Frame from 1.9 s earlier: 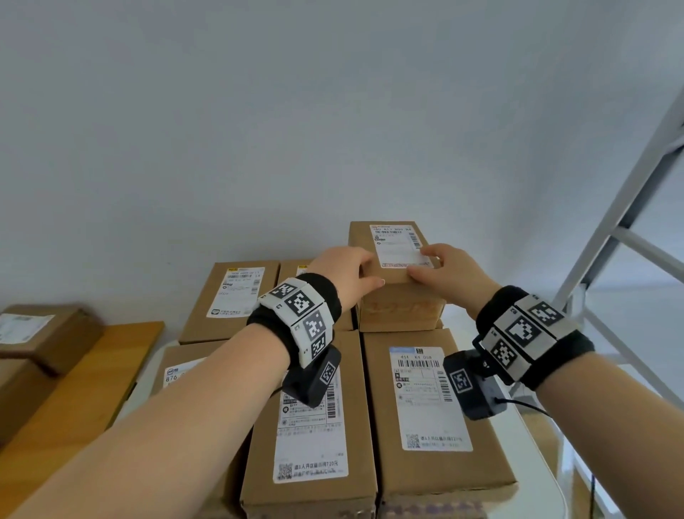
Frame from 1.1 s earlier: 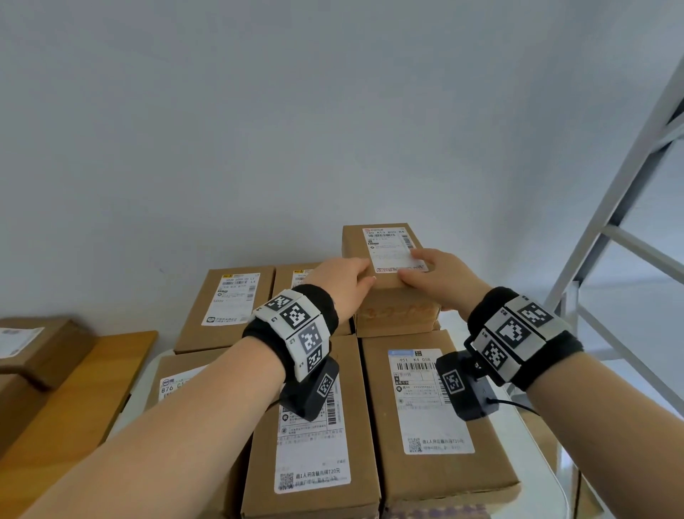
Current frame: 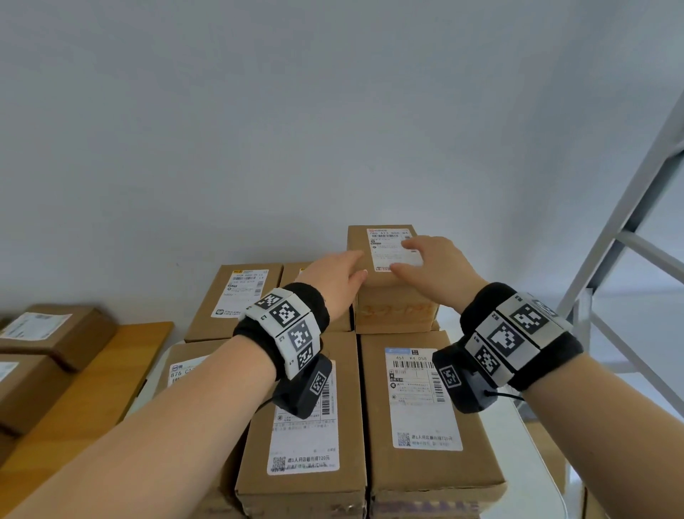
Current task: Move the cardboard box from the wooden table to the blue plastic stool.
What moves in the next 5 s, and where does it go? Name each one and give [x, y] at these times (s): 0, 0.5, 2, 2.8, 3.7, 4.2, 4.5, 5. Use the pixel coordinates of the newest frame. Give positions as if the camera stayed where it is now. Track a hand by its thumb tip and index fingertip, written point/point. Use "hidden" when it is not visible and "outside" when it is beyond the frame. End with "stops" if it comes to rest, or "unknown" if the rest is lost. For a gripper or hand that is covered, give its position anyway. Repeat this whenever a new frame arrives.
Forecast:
small cardboard box with red-marked label: hidden outside outside outside outside outside [33, 294] [240, 278]
left hand: [365, 266]/[363, 246] [247, 278]/[256, 260] outside outside outside outside outside [206, 357]/[186, 261]
right hand: [390, 262]/[402, 238] [279, 279]/[269, 264] outside outside outside outside outside [212, 355]/[239, 278]

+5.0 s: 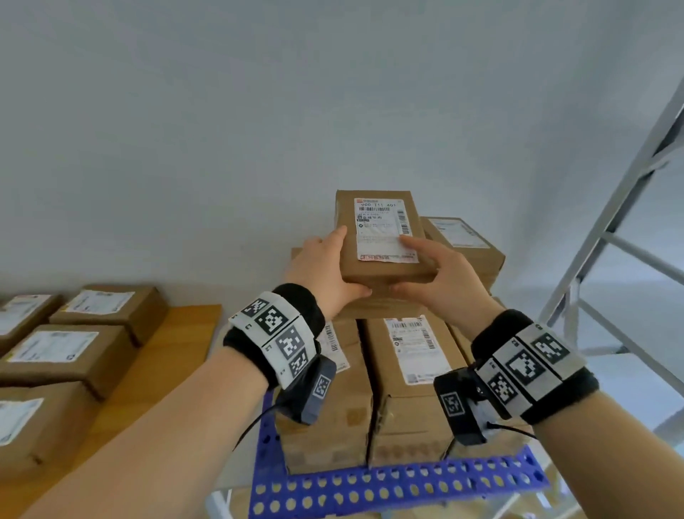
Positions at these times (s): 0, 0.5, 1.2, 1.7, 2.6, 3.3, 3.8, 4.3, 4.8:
small cardboard box with red-marked label: [382, 239] [390, 250] [398, 250] [397, 249] [398, 248] [396, 248] stops
left hand: [374, 291]/[344, 224] [380, 272]/[373, 237] [398, 273]/[383, 236] [405, 270]/[392, 234] [408, 266]/[395, 234] [408, 265]/[394, 235] [418, 262]/[397, 228] [383, 262]/[368, 240] [104, 388]/[112, 361]
right hand: [390, 284]/[401, 234] [403, 272]/[407, 240] [454, 248]/[447, 253] [438, 252]/[447, 244] [443, 252]/[445, 239] [443, 264]/[443, 236] [447, 261]/[444, 239] [413, 261]/[394, 249] [164, 375]/[141, 367]

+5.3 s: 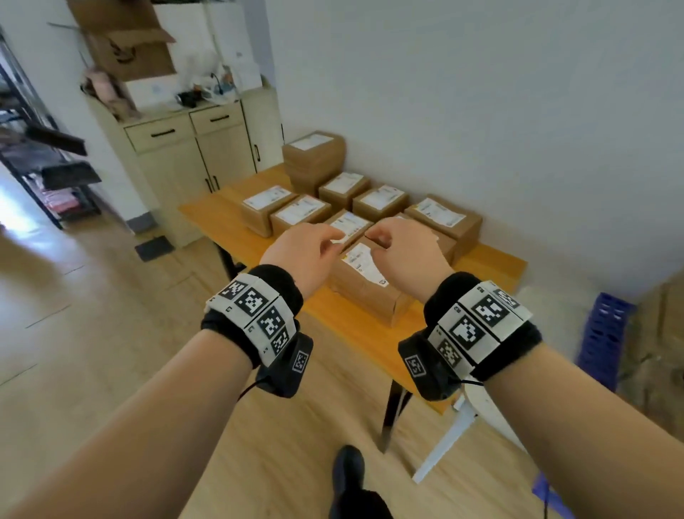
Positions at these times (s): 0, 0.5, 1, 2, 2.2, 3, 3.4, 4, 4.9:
small cardboard box with blue-marked label: [314, 152] [314, 152] [314, 152] [333, 124] [364, 119] [674, 146] outside outside outside
left hand: [340, 238]/[346, 228] [288, 155]/[291, 150] [283, 147]/[280, 129] [307, 135]/[312, 110] [335, 136]/[339, 103] [600, 180]/[636, 120] outside outside outside
right hand: [372, 243]/[363, 228] [309, 156]/[312, 142] [294, 152]/[308, 135] [317, 141]/[334, 122] [346, 142]/[366, 116] [628, 194]/outside outside outside outside

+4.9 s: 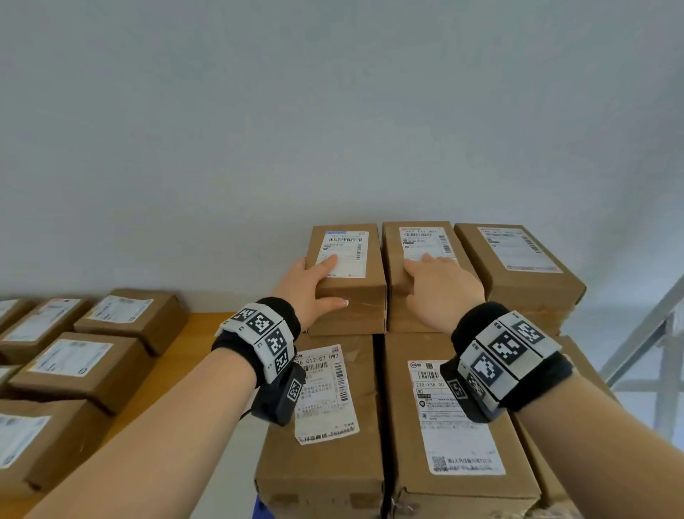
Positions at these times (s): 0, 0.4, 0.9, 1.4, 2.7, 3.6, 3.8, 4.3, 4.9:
dented cardboard box with yellow-marked label: [37, 441] [37, 441] [37, 441] [37, 441] [37, 441] [37, 441] [35, 439] [44, 467] [26, 468]
left hand: [347, 298]/[332, 254] [367, 294]/[354, 245] [387, 287]/[375, 263] [394, 292]/[390, 257] [208, 347]/[207, 315] outside outside outside outside
right hand: [411, 287]/[403, 268] [414, 287]/[404, 268] [410, 281]/[409, 253] [449, 293]/[453, 256] [257, 325]/[239, 306] outside [32, 426]/[42, 400] [15, 467]/[56, 453] outside

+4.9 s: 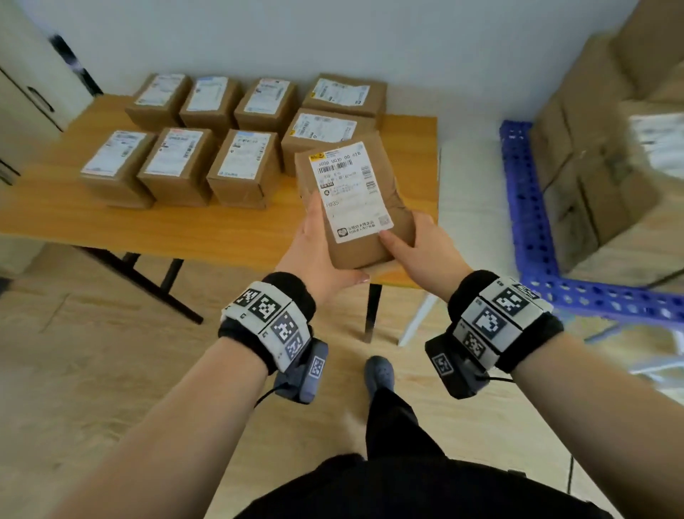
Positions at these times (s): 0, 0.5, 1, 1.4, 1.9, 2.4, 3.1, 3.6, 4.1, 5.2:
dented cardboard box with yellow-marked label: [354, 201] [636, 146] outside outside outside outside outside outside outside hidden
left hand: [372, 274]/[329, 188] [662, 280]/[637, 136] outside outside outside outside outside outside outside [676, 219]/[649, 186]
right hand: [380, 229]/[397, 219] outside outside outside outside outside outside outside outside outside

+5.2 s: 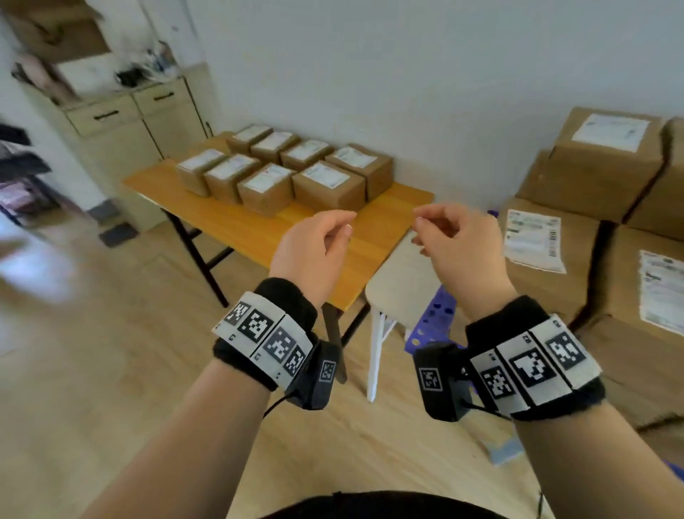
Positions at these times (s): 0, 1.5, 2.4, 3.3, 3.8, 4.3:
cardboard box with yellow-marked label: [329, 185] [310, 192] [375, 142] outside outside outside
left hand: [347, 226]/[356, 210] [300, 212]/[297, 208] [347, 174]/[358, 130] [653, 245]/[657, 183] outside outside
right hand: [419, 217]/[409, 210] [305, 209]/[338, 213] [382, 168]/[410, 180] outside outside outside

